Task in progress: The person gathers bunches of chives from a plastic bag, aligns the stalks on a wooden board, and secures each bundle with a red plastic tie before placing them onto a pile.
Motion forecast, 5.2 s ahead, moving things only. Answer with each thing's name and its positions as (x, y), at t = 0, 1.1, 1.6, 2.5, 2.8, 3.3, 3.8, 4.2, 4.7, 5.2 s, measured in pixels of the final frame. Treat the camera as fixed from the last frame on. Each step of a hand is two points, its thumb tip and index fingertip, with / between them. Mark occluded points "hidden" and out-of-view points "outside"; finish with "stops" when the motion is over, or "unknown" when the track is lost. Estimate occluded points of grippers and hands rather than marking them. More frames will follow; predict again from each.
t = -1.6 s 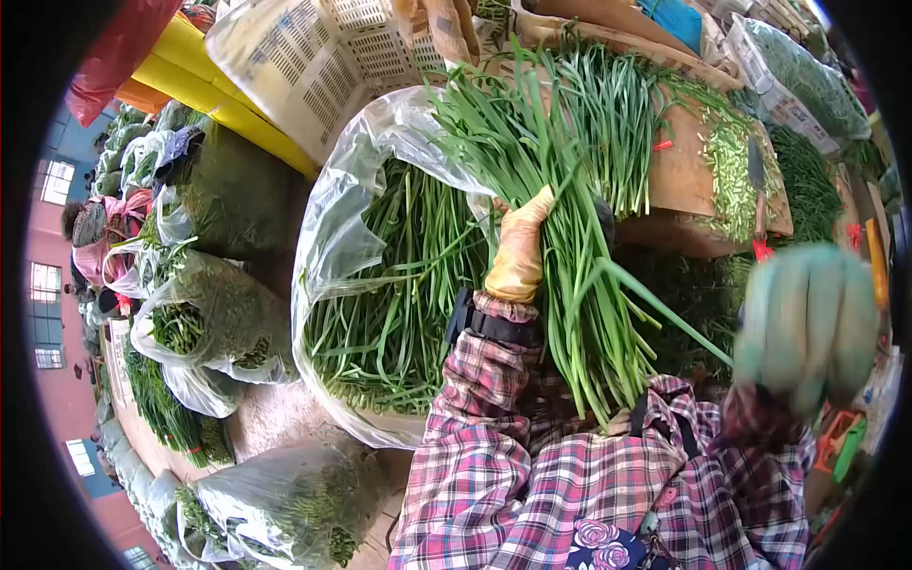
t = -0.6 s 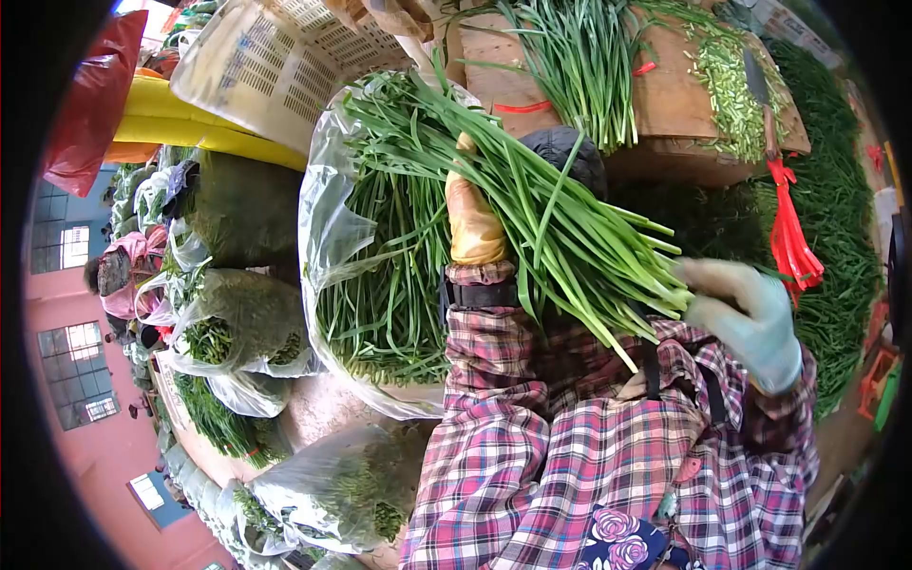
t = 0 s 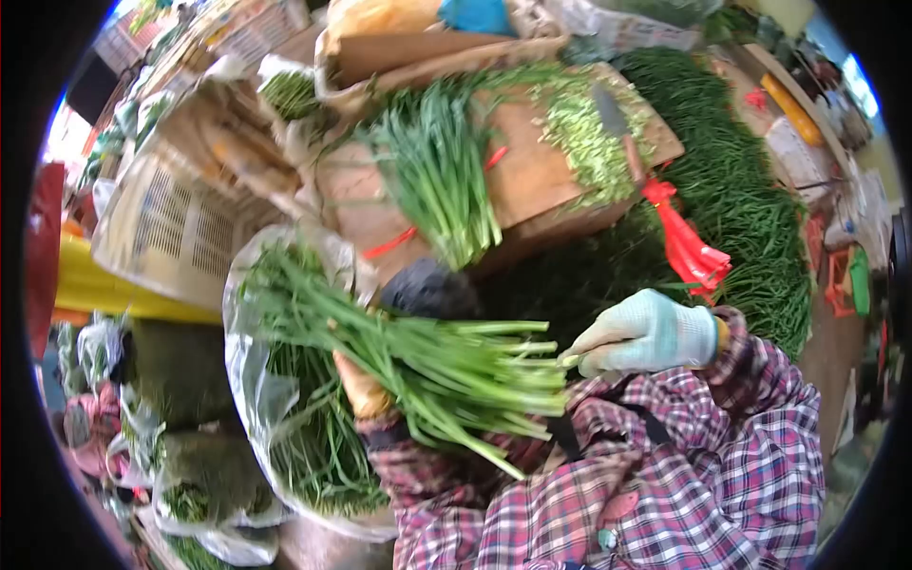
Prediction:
bunch of green chives: (413, 349) (402, 340) (421, 328) (392, 326) (380, 324) (401, 325) (544, 183) (556, 198) (552, 199) (561, 202)
left hand: (329, 346)/(356, 311) (337, 299)/(359, 289) (338, 301)/(358, 283) (326, 318)/(336, 285) (320, 371)/(336, 328) (345, 356)/(379, 323) (502, 163)/(523, 170) (505, 163)/(514, 184) (541, 254)/(543, 217) (544, 213)/(562, 220)
right hand: (599, 361)/(586, 351) (536, 432)/(529, 410) (751, 394)/(735, 377) (500, 371)/(497, 274) (496, 379)/(482, 329) (495, 414)/(479, 362) (584, 244)/(569, 245) (593, 250)/(572, 260) (592, 250)/(577, 253) (600, 237)/(582, 244)

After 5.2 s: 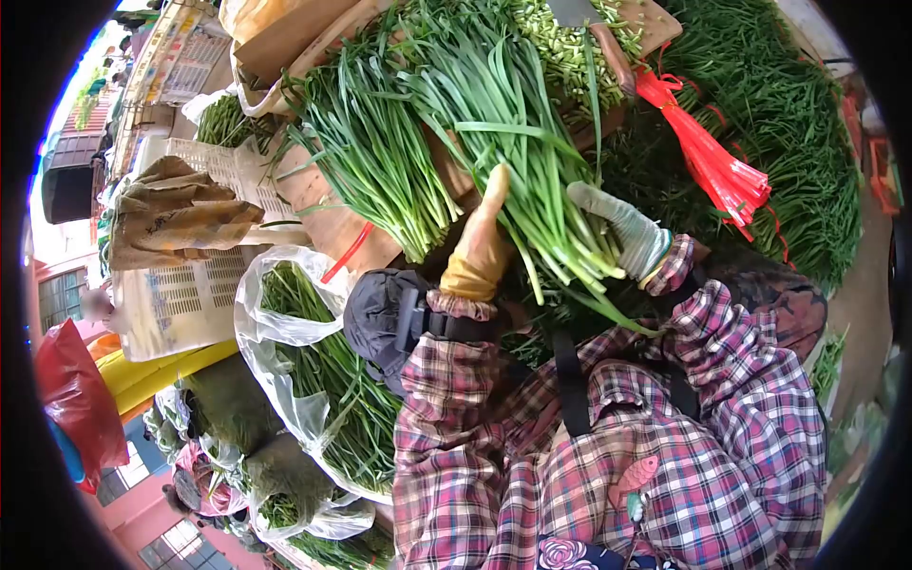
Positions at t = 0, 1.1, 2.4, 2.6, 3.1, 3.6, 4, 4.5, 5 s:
bunch of green chives: (513, 150) (504, 135) (494, 131) (497, 135) (492, 129) (503, 134) (512, 133) (504, 113) (517, 127)
left hand: (493, 173)/(528, 165) (492, 196)/(568, 170) (503, 220)/(568, 186) (497, 221)/(564, 185) (549, 207)/(587, 197) (496, 202)/(532, 194) (518, 204)/(539, 202) (551, 195)/(554, 182) (517, 163)/(540, 167)
right hand: (575, 187)/(555, 198) (746, 521)/(729, 534) (605, 133)/(593, 131) (586, 155)/(580, 150) (639, 214)/(632, 201) (583, 198)/(568, 190) (576, 204)/(569, 188) (544, 186)/(542, 148) (568, 173)/(556, 164)

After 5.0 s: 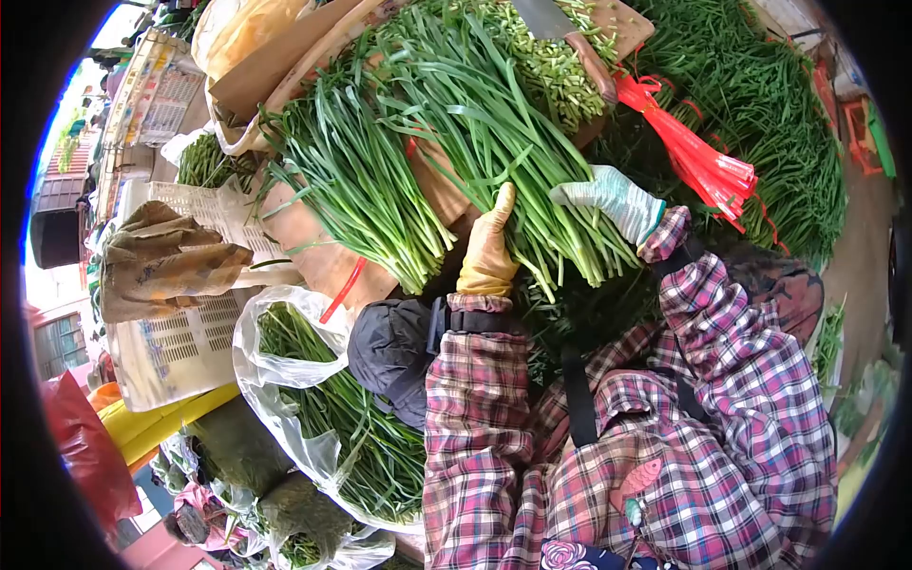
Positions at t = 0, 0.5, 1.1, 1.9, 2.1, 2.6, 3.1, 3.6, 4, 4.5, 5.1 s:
bunch of green chives: (502, 150) (460, 65) (410, 56) (474, 120) (474, 123) (470, 135) (464, 126) (463, 127) (456, 115) (454, 99) (456, 119)
left hand: (504, 186)/(527, 187) (499, 131)/(464, 95) (411, 71)/(389, 32) (437, 166)/(485, 143) (444, 181)/(492, 150) (460, 185)/(510, 151) (468, 179)/(527, 150) (469, 186)/(516, 156) (482, 183)/(509, 159) (500, 179)/(522, 163) (485, 176)/(524, 159)
right hand: (557, 193)/(544, 184) (541, 146)/(523, 111) (487, 99)/(497, 70) (513, 98)/(503, 139) (502, 141)/(537, 153) (481, 70)/(502, 49) (592, 150)/(612, 139) (490, 130)/(480, 108) (477, 178)/(441, 186) (453, 187)/(437, 183) (526, 178)/(528, 171)

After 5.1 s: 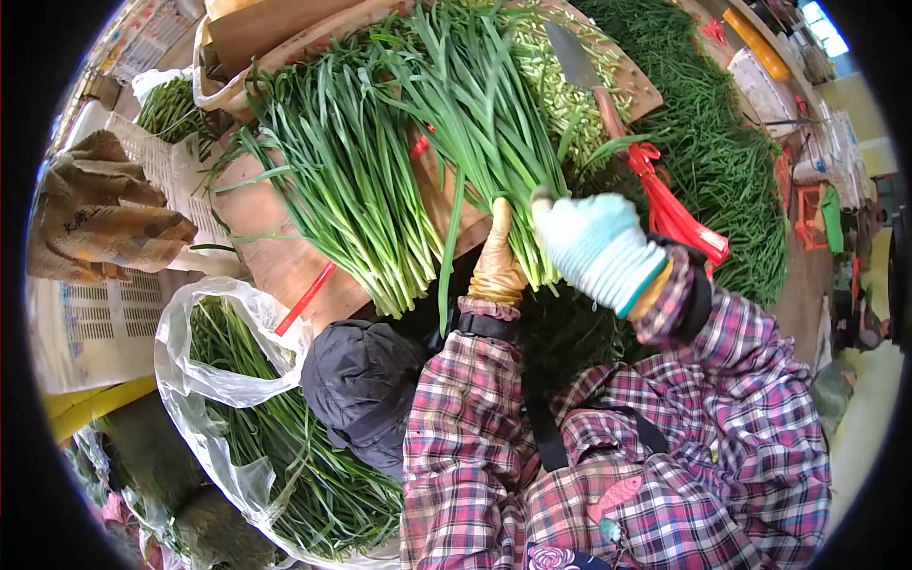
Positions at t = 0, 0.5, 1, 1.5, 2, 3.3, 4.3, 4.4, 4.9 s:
bunch of green chives: (484, 135) (491, 138) (494, 151) (493, 149) (492, 156) (506, 146) (508, 147) (512, 142) (507, 136)
left hand: (502, 202)/(538, 194) (459, 209)/(523, 176) (458, 216)/(517, 187) (459, 215)/(512, 194) (482, 210)/(519, 191) (493, 192)/(559, 172) (496, 186)/(564, 169) (494, 187)/(567, 171) (498, 192)/(552, 175)
right hand: (556, 214)/(557, 207) (611, 233)/(602, 211) (546, 254)/(547, 244) (562, 154)/(548, 159) (526, 156)/(546, 131) (639, 213)/(613, 181) (600, 287)/(606, 264) (570, 299)/(569, 287) (559, 261)/(556, 272)

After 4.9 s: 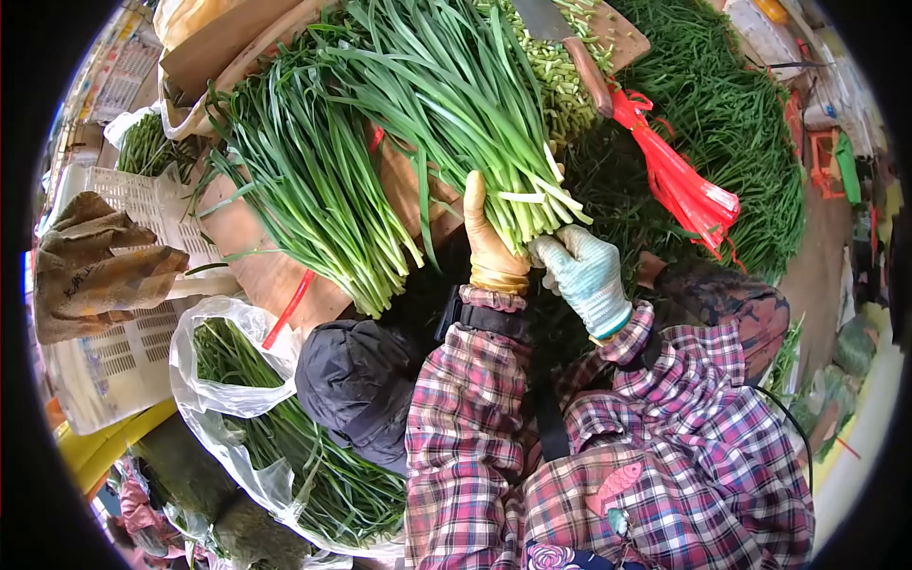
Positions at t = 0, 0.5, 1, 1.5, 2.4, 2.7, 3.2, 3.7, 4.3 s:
bunch of green chives: (463, 111) (462, 112) (463, 119) (468, 109) (460, 101) (455, 101) (464, 109) (423, 85) (300, 178)
left hand: (459, 175)/(524, 145) (464, 176)/(520, 152) (470, 164)/(542, 152) (477, 157)/(549, 142) (504, 171)/(542, 162) (503, 187)/(512, 172) (531, 188)/(552, 181) (448, 135)/(497, 133) (324, 248)/(353, 236)
right hand: (540, 241)/(540, 252) (562, 223)/(555, 186) (554, 261)/(523, 208) (544, 256)/(540, 183) (557, 273)/(537, 204) (531, 209)/(528, 200) (440, 36)/(420, 10) (519, 129)/(465, 85) (314, 222)/(338, 199)

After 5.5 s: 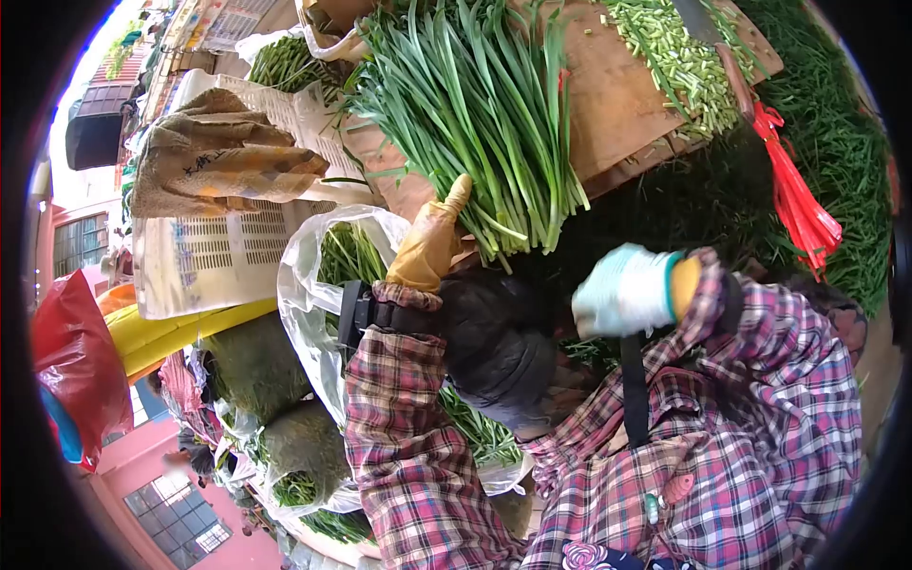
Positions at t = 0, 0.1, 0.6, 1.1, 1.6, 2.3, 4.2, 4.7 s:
left hand: (470, 177)/(481, 196) (466, 172)/(493, 204) (471, 171)/(489, 197) (431, 157)/(458, 158) (494, 164)/(439, 144) (451, 177)/(450, 162) (493, 175)/(430, 169) (456, 182)/(450, 171)
right hand: (593, 323)/(603, 316) (572, 324)/(571, 316) (524, 307)/(516, 296) (534, 134)/(569, 136) (537, 148)/(561, 120) (528, 110)/(516, 90) outside (480, 179)/(464, 121)

